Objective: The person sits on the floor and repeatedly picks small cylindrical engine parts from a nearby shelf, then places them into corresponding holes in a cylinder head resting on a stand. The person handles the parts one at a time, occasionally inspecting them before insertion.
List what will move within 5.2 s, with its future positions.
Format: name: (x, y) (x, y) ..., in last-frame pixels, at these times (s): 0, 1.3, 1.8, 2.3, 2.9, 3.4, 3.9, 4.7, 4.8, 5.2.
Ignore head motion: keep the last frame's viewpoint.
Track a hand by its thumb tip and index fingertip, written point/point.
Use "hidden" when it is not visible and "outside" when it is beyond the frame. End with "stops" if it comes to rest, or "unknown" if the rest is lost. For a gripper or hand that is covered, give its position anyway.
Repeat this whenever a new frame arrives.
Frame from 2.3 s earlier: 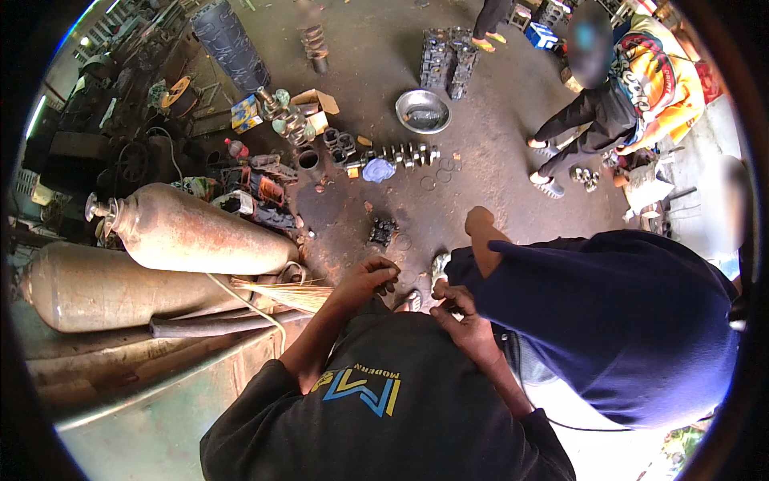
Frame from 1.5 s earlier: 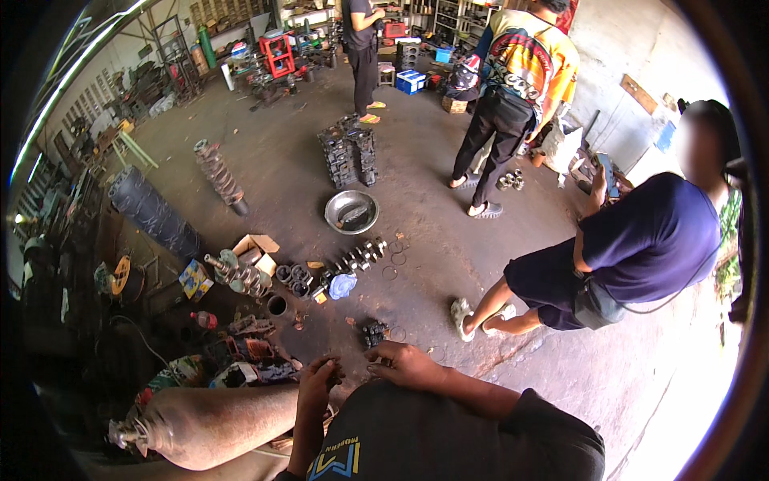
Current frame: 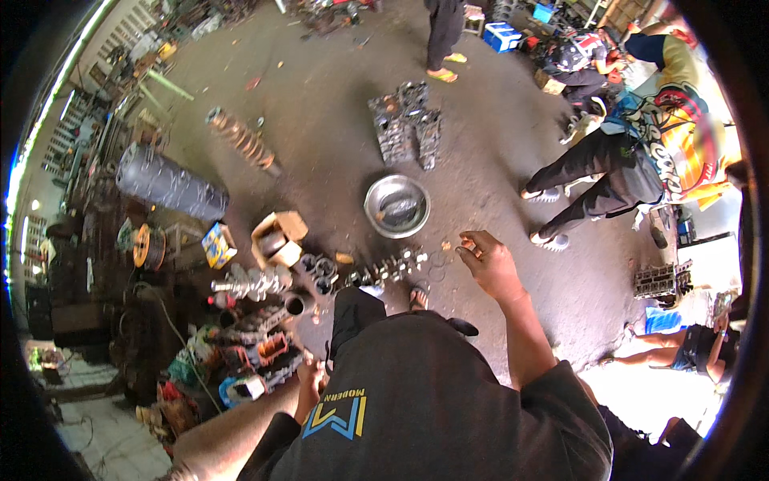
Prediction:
left hand: (320, 363)/(317, 364) (258, 197)/(257, 201) (265, 133)/(263, 136) (282, 99)/(282, 100) (305, 32)/(304, 33) (333, 15)/(332, 16) outside outside outside outside
right hand: (462, 254)/(465, 240) (314, 94)/(317, 96) (342, 36)/(347, 37) (368, 46)/(372, 47) (398, 38)/(398, 40) (406, 8)/(408, 9) outside/(426, 1) outside outside outside

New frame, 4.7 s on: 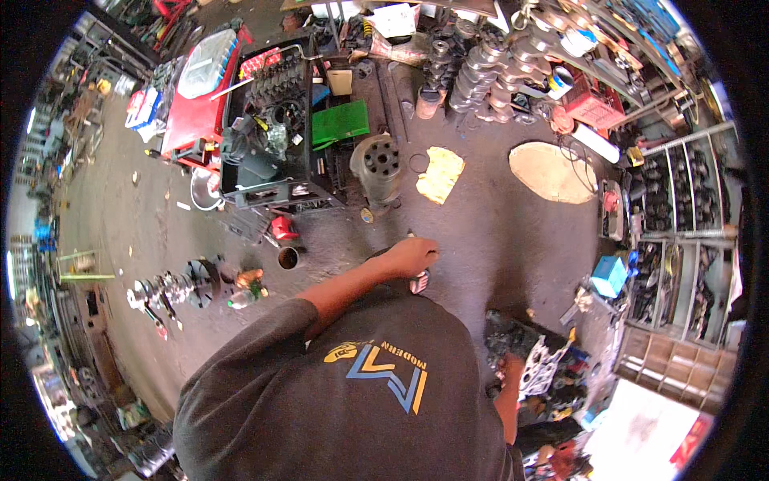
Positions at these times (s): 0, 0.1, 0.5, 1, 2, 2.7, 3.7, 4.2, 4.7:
left hand: (434, 258)/(430, 255) (458, 236)/(453, 235) (480, 127)/(478, 129) (415, 91)/(421, 97) (345, 136)/(354, 147) (336, 135)/(342, 140) (348, 105)/(343, 109) (349, 132)/(356, 135) (353, 134)/(350, 136)
right hand: (501, 354)/(498, 360) (541, 313)/(537, 319) (519, 171)/(518, 172) (428, 95)/(429, 99) (349, 114)/(348, 114) (342, 108)/(338, 110) (353, 102)/(346, 100) stops

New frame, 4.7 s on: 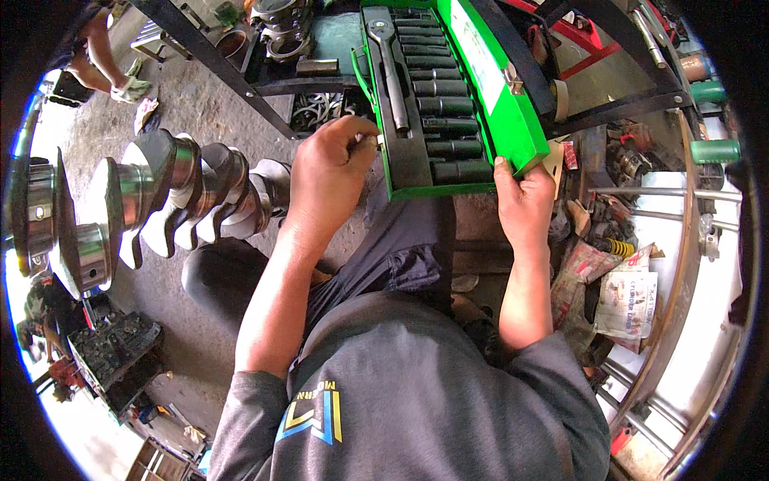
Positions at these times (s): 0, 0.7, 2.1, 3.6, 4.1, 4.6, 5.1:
green metal socket set case: (445, 102) (446, 94) (400, 85) stops
black deep socket: (451, 126) (447, 124) (431, 132) (385, 188) (442, 182) (378, 212) (336, 202)
small brass-colored bolt: (376, 141) hidden hidden (332, 215) hidden hidden hidden
left hand: (375, 140)/(372, 134) (428, 143)/(410, 123) (306, 186)/(325, 180) (338, 228)/(327, 210) (331, 193)/(348, 183) (383, 247)/(366, 232) (350, 213)/(341, 211)
right hand: (501, 158)/(502, 152) (486, 160)/(500, 124) (455, 111)/(417, 113) (410, 184)/(402, 141) (440, 168)/(435, 142) (364, 235)/(367, 202) (398, 184)/(380, 156)

